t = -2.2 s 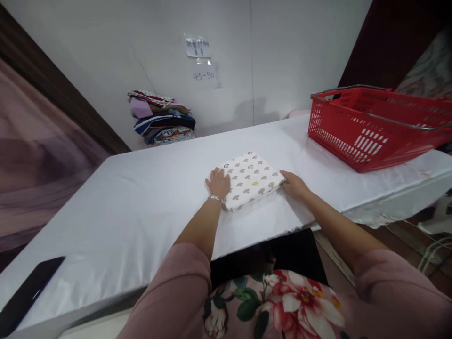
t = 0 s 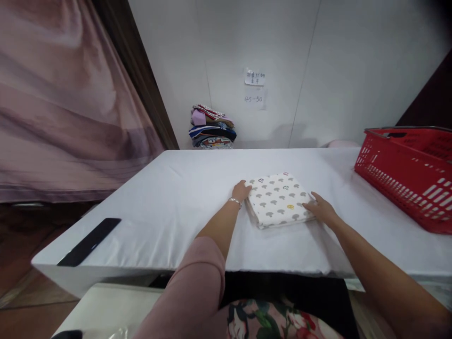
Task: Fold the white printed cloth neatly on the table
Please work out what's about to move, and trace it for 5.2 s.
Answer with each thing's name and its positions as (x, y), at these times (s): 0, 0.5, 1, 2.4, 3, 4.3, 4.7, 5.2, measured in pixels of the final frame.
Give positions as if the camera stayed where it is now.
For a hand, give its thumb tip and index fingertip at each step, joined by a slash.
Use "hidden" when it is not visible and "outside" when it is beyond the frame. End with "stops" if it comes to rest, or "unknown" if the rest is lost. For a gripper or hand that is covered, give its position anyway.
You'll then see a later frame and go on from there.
folded white printed cloth: (279, 200) (292, 204) (293, 202) (292, 202) (293, 200) (292, 203) (294, 203) (283, 199)
left hand: (251, 187)/(246, 181) (260, 207)/(258, 207) (261, 212)/(263, 204) (260, 204)/(259, 208) (277, 203)/(272, 194) (280, 195)/(274, 186) (280, 195)/(274, 187) (272, 198)/(264, 189)
right hand: (304, 202)/(311, 193) (299, 186)/(297, 179) (309, 229)/(304, 220) (307, 233)/(300, 223) (306, 232)/(299, 221) (298, 189)/(305, 184) (305, 198)/(307, 192) (301, 203)/(304, 190)

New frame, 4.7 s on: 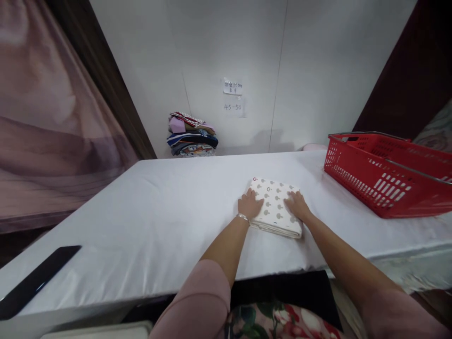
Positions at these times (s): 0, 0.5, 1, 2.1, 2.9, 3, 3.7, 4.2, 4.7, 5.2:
folded white printed cloth: (275, 206) (266, 203) (259, 204) stops
left hand: (262, 200)/(256, 192) (254, 203)/(247, 195) (241, 211)/(240, 204) (242, 199)/(238, 193) (252, 203)/(246, 196) (251, 203)/(246, 196) (252, 204)/(246, 196) (253, 204)/(247, 195) (255, 204)/(248, 196) (251, 191)/(244, 185)
right hand: (285, 200)/(287, 194) (282, 206)/(283, 192) (269, 205)/(268, 195) (273, 208)/(270, 201) (281, 188)/(276, 182) (278, 185)/(274, 180) (275, 182)/(271, 180) (264, 188)/(266, 180) (258, 201)/(260, 192) (259, 202)/(260, 194)

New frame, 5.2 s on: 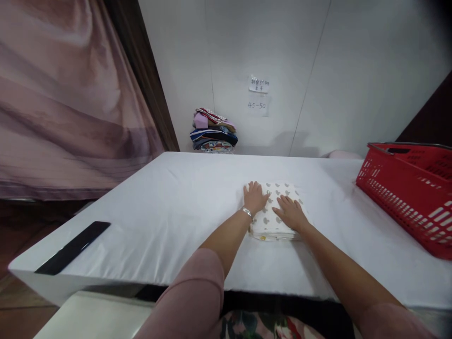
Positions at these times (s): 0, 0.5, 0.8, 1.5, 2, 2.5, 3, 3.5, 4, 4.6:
folded white printed cloth: (276, 209) (276, 207) (275, 209) (278, 210) (277, 210) (278, 210) (271, 212) (257, 216) (262, 214) (272, 211)
left hand: (267, 195)/(260, 188) (259, 196)/(255, 187) (247, 210)/(248, 205) (250, 229)/(253, 231) (252, 225)/(252, 230) (254, 220)/(247, 212) (244, 212)/(240, 201) (254, 213)/(253, 201) (264, 219)/(261, 207) (274, 216)/(269, 204)
right hand: (275, 209)/(277, 200) (276, 209)/(277, 200) (277, 209)/(277, 200) (264, 239)/(257, 226) (264, 241)/(255, 229) (302, 213)/(303, 206) (292, 231)/(296, 215) (303, 224)/(303, 212) (306, 210)/(297, 203) (315, 213)/(309, 204)

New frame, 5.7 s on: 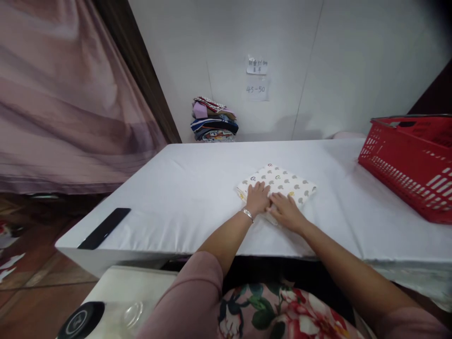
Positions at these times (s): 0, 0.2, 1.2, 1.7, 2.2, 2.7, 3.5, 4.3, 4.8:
left hand: (272, 197)/(270, 187) (260, 189)/(261, 183) (257, 183)/(252, 178) (258, 182)/(251, 174) (258, 182)/(250, 176) (258, 182)/(250, 176) (261, 187)/(255, 180) (265, 184)/(259, 175) (265, 184)/(259, 176)
right hand: (270, 209)/(269, 197) (265, 217)/(266, 202) (272, 185)/(273, 178) (282, 180)/(287, 175) (283, 179)/(286, 176) (293, 194)/(304, 187) (274, 191)/(279, 185) (282, 181)/(290, 175) (288, 188)/(291, 182)

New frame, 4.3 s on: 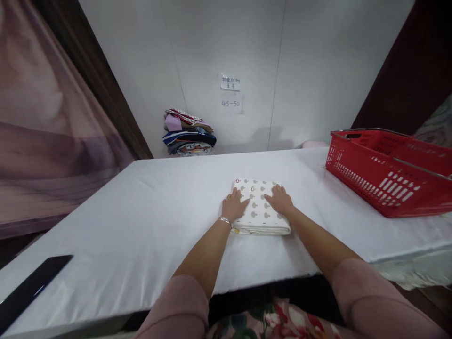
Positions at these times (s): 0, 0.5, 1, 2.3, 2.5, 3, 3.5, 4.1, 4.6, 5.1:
folded white printed cloth: (260, 206) (261, 207) (263, 205) (270, 201) (270, 202) (267, 201) (261, 201) (266, 201) stops
left hand: (248, 200)/(242, 191) (249, 200)/(242, 191) (239, 206)/(235, 200) (240, 195)/(239, 188) (241, 195)/(240, 189) (236, 207)/(235, 203) (257, 225)/(259, 220) (265, 234)/(265, 223) (264, 233)/(265, 225) (264, 234)/(265, 227)
right hand: (265, 195)/(272, 187) (272, 201)/(274, 194) (286, 206)/(286, 190) (262, 213)/(259, 203) (259, 233)/(255, 216) (259, 238)/(255, 218) (280, 204)/(278, 198) (303, 205)/(298, 200) stops

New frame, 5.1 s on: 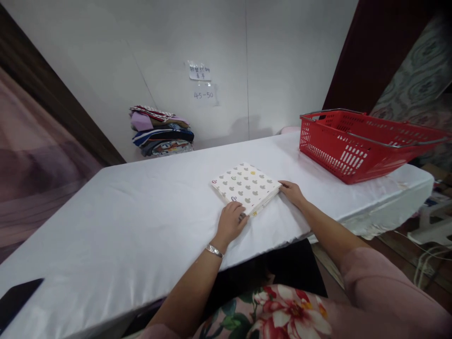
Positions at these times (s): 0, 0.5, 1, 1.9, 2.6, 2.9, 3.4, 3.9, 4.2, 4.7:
folded white printed cloth: (246, 187) (243, 189) (244, 191) (248, 189) (224, 183) (221, 182) stops
left hand: (247, 217)/(247, 211) (249, 220)/(250, 213) (251, 221)/(250, 214) (228, 189)/(221, 192) (200, 177)/(196, 183) (199, 196)/(196, 196) (203, 208)/(204, 209) (208, 208)/(207, 208) (204, 206)/(205, 209) (206, 204)/(205, 209)
right hand: (280, 187)/(276, 182) (261, 195)/(258, 188) (262, 194)/(259, 188) (263, 179)/(265, 176) (239, 179)/(245, 175) (234, 183)/(232, 177) (214, 205)/(208, 202) stops

